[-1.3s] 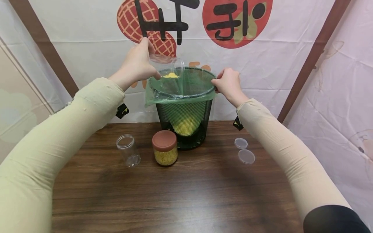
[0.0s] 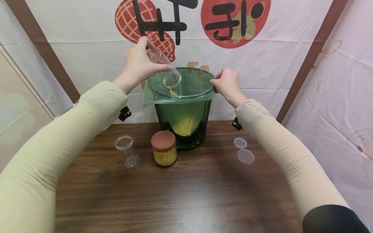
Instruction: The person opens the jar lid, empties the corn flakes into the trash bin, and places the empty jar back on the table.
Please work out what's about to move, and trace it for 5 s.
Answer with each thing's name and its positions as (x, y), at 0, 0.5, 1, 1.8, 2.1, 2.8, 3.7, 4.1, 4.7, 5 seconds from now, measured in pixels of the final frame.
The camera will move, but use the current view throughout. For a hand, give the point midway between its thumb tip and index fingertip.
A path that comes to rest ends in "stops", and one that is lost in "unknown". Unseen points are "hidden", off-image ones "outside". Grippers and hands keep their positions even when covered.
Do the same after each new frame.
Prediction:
left hand: (155, 58) (157, 54) (156, 52) (158, 57) (158, 55) (158, 54) (161, 61) (160, 62) (153, 66) (151, 65)

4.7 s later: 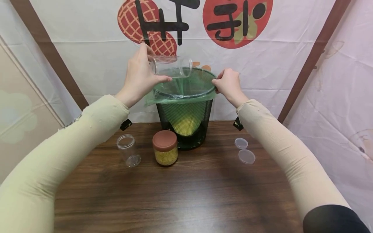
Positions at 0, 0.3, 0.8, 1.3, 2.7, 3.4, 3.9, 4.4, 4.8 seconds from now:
wide clear plastic jar: (171, 67) (171, 67) (170, 59) (160, 62) (114, 105) (111, 129) (108, 143) (108, 154) (117, 161)
left hand: (155, 66) (153, 65) (154, 69) (147, 76) (112, 111) (110, 133) (109, 147) (109, 158) (114, 165)
right hand: (208, 81) (208, 80) (209, 80) (207, 80) (216, 85) (220, 105) (223, 114) (226, 120) (227, 125)

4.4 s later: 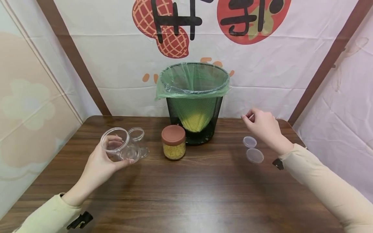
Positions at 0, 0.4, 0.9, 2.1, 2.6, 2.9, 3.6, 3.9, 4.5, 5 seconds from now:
wide clear plastic jar: (121, 146) (128, 153) stops
left hand: (121, 150) (125, 157) (127, 159) (122, 160) (108, 149) (109, 143) (124, 139) (126, 140) (130, 140) (132, 140)
right hand: (237, 118) (237, 123) (236, 130) (233, 132) (223, 132) (214, 131) (189, 136) (180, 138) (169, 135) (165, 137)

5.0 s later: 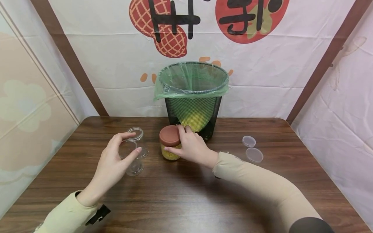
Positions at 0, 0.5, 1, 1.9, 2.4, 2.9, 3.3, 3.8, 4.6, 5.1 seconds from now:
glass jar of corn flakes: (171, 150) (169, 151) (169, 151) (182, 144) (187, 141) (190, 142) (192, 142) (191, 143) (194, 146) (195, 147)
reddish-brown screw lid: (170, 135) (167, 137) (168, 137) (189, 131) (198, 127) (202, 128) (204, 128) (204, 130) stops
left hand: (131, 141) (127, 142) (127, 143) (144, 139) (168, 140) (183, 141) (185, 142) (184, 145) (187, 149) (187, 150)
right hand: (164, 138) (163, 138) (160, 140) (178, 132) (188, 128) (192, 128) (193, 129) (193, 131) (191, 125) (192, 129)

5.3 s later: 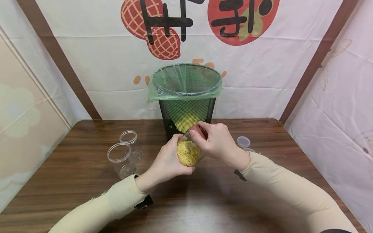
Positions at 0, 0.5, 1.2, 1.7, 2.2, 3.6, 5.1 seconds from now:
glass jar of corn flakes: (190, 150) (190, 153) (191, 155) (191, 155) (191, 155) (191, 157) (191, 159)
reddish-brown screw lid: (200, 134) (201, 137) (202, 141) (203, 141) (203, 142) (204, 143) (206, 146)
left hand: (183, 154) (184, 157) (185, 161) (184, 160) (184, 160) (183, 162) (183, 164)
right hand: (188, 133) (187, 132) (188, 136) (186, 132) (186, 134) (190, 137) (195, 145)

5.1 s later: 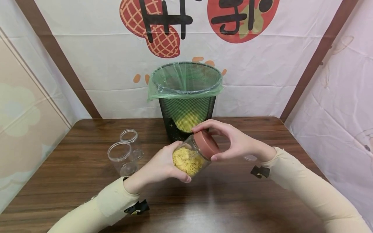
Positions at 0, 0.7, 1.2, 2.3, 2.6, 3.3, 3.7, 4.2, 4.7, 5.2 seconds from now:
glass jar of corn flakes: (192, 157) (193, 159) (193, 156) (187, 141) (185, 142) (182, 141) stops
reddish-brown screw lid: (206, 144) (208, 147) (211, 139) (229, 144) (233, 149) (241, 161) (247, 165) (253, 168) (255, 171) (256, 172)
left hand: (183, 163) (186, 165) (186, 161) (180, 148) (178, 148) (175, 148) stops
right hand: (195, 144) (196, 146) (199, 137) (215, 145) (219, 149) (228, 162) (234, 166) (239, 169) (242, 172) (243, 173)

